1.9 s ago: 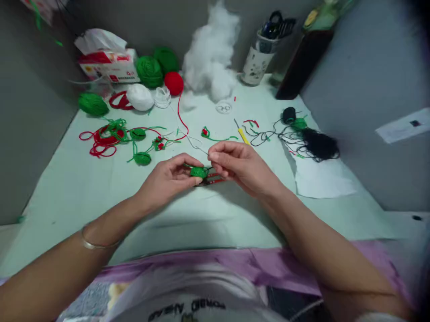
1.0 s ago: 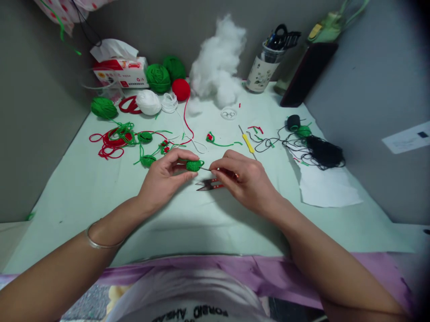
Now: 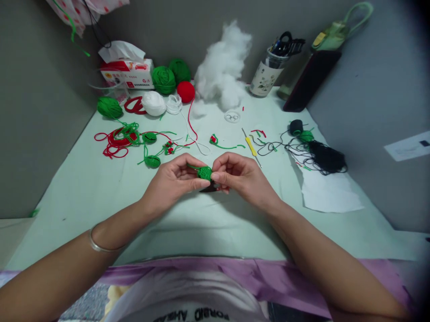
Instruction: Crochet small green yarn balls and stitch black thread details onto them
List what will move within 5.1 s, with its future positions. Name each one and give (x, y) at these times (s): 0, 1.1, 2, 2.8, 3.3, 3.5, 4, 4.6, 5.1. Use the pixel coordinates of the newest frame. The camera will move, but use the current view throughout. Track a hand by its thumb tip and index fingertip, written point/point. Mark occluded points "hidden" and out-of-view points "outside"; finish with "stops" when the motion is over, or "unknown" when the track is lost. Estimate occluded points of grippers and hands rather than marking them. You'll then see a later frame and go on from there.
small green crocheted ball: (204, 174) (208, 181) (204, 191) (203, 178) (202, 182) (205, 184) (197, 162) (204, 172) (205, 175)
orange thread snips: (214, 188) (214, 188) (214, 188) (214, 188) (214, 188) (214, 188) (217, 184) (220, 171) (218, 171)
metal sewing needle: (212, 171) (211, 168) (247, 132) (210, 172) (210, 168) (211, 166) (220, 162) stops
left hand: (211, 183)/(203, 170) (212, 182)/(212, 179) (212, 189)/(208, 186) (206, 171)/(207, 172) (204, 175)/(207, 171) (208, 178)/(213, 178) (198, 170)/(201, 154) (204, 181)/(215, 159) (205, 182)/(217, 161)
right hand: (209, 177)/(215, 172) (212, 172)/(213, 174) (243, 141)/(252, 144) (214, 174)/(210, 179) (217, 166)/(214, 173) (218, 164)/(216, 169) (224, 185)/(219, 191) (222, 172)/(222, 185) (223, 173)/(220, 183)

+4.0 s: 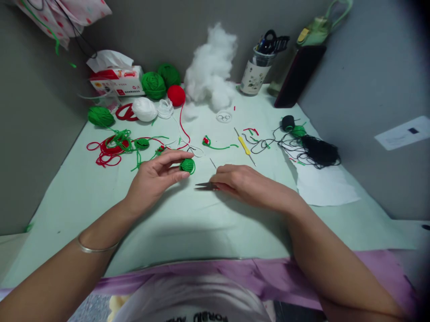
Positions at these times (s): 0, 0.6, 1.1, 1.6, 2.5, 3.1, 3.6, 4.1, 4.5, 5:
small green crocheted ball: (187, 165) (195, 175) (196, 178) (197, 180) (200, 186) (199, 184) (185, 172) (187, 178) (193, 182) (193, 182)
orange thread snips: (210, 186) (210, 173) (209, 174) (209, 174) (209, 179) (211, 180) (217, 193) stops
long black thread: (266, 143) (266, 143) (266, 143) (266, 143) (266, 143) (266, 143) (266, 143) (267, 142) (261, 134) (215, 156)
left hand: (190, 173)/(193, 157) (197, 184)/(205, 161) (198, 185)/(208, 163) (198, 187)/(209, 164) (199, 192)/(211, 165) (198, 192)/(209, 161) (189, 173)/(189, 148) (189, 162)/(188, 141) (175, 151)/(180, 143) (220, 164)/(221, 171)
right hand: (218, 186)/(214, 193) (212, 174)/(215, 186) (214, 174)/(213, 185) (212, 177)/(215, 186) (209, 186)/(207, 190) (214, 186)/(210, 189) (240, 167)/(237, 172) (268, 131)/(275, 133) (259, 121)/(260, 126) (203, 151)/(206, 161)

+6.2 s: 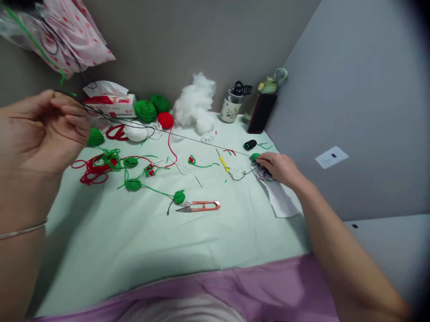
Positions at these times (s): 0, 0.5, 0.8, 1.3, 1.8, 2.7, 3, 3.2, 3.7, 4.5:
orange thread snips: (199, 207) (199, 207) (199, 207) (199, 207) (199, 207) (199, 207) (193, 207) (198, 205) (264, 155) (228, 224)
tangled black yarn bundle: (267, 173) (267, 173) (257, 173) (254, 174) (259, 171) (259, 166) stops
long black thread: (180, 157) (162, 161) (162, 161) (177, 161) (180, 163) (224, 144) (212, 141) (213, 140) (214, 140) (205, 158)
right hand: (260, 159)/(256, 162) (259, 160)/(257, 163) (251, 157)/(247, 159) (254, 158)/(251, 162) (254, 153)/(253, 157) (259, 160)/(257, 148) (206, 207)/(201, 206) (211, 210)/(205, 209) (261, 159)/(262, 160) (224, 174)/(220, 162)

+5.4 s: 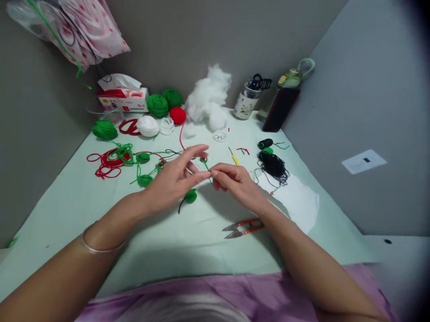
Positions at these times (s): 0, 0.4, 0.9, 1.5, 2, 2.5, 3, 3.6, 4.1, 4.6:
left hand: (207, 170)/(207, 152) (207, 173)/(206, 185) (196, 164)/(204, 165) (203, 174)/(211, 176) (207, 176)/(212, 181) (204, 182)/(212, 167) (204, 184)/(213, 168) (204, 182)/(214, 169) stops
right hand: (213, 172)/(210, 183) (216, 176)/(213, 186) (216, 181)/(216, 185) (216, 173)/(216, 166) (214, 176)/(215, 180) (212, 182)/(210, 185) (214, 181)/(212, 186) (214, 181)/(211, 185) (214, 179)/(213, 185) (214, 178)/(213, 184)

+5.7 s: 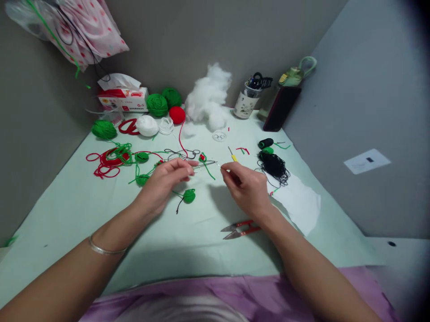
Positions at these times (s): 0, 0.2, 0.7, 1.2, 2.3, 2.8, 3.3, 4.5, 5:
small green crocheted ball: (189, 196) (189, 196) (189, 196) (189, 196) (190, 192) (177, 154) (187, 165) (201, 172) (198, 175)
metal sewing needle: (219, 165) (227, 162) (213, 183) (301, 171) (304, 152) (181, 210) (215, 169) (209, 178) (209, 179)
long black thread: (196, 160) (195, 157) (195, 169) (237, 172) (252, 178) (226, 182) (218, 179) (223, 169) (221, 169)
left hand: (193, 168)/(190, 172) (159, 149)/(155, 149) (210, 190)/(211, 194) (192, 175)/(193, 181) (194, 197)/(196, 190) (172, 149)/(181, 147) (189, 165)/(190, 156) (200, 180)/(202, 167) (171, 149)/(162, 167)
right hand: (227, 171)/(222, 176) (232, 167)/(229, 169) (218, 180)/(218, 184) (304, 147)/(309, 157) (333, 133)/(334, 138) (182, 217)/(189, 221) (218, 168)/(220, 172) (211, 180)/(210, 185) (211, 181)/(209, 184)

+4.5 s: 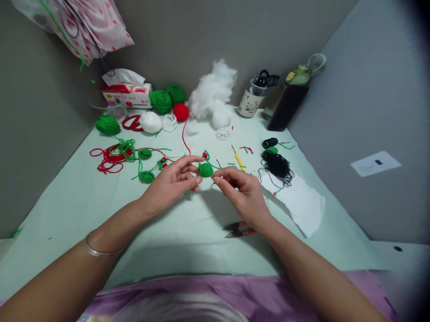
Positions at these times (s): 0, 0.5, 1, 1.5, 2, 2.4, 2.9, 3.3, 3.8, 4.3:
small green crocheted ball: (206, 170) (204, 172) (203, 168) (205, 177) (204, 175) (208, 179) (207, 179) (206, 181) (209, 182) (207, 180)
long black thread: (227, 167) (226, 168) (228, 168) (231, 168) (249, 174) (251, 176) (229, 167) (229, 168) (250, 176) (250, 176)
left hand: (204, 178)/(206, 165) (175, 146)/(166, 163) (206, 171)/(208, 166) (209, 179)/(211, 170) (209, 181)/(206, 169) (213, 185)/(211, 173) (211, 185)/(210, 172) (210, 184)/(208, 174) (215, 188)/(210, 178) (212, 185)/(210, 175)
right hand: (215, 179)/(213, 183) (215, 179)/(213, 183) (215, 180)/(208, 178) (210, 183)/(213, 189) (212, 182)/(212, 177) (214, 182)/(209, 172) (213, 183)/(212, 183) (214, 187)/(211, 185) (211, 184)/(210, 183) (206, 186)/(209, 185)

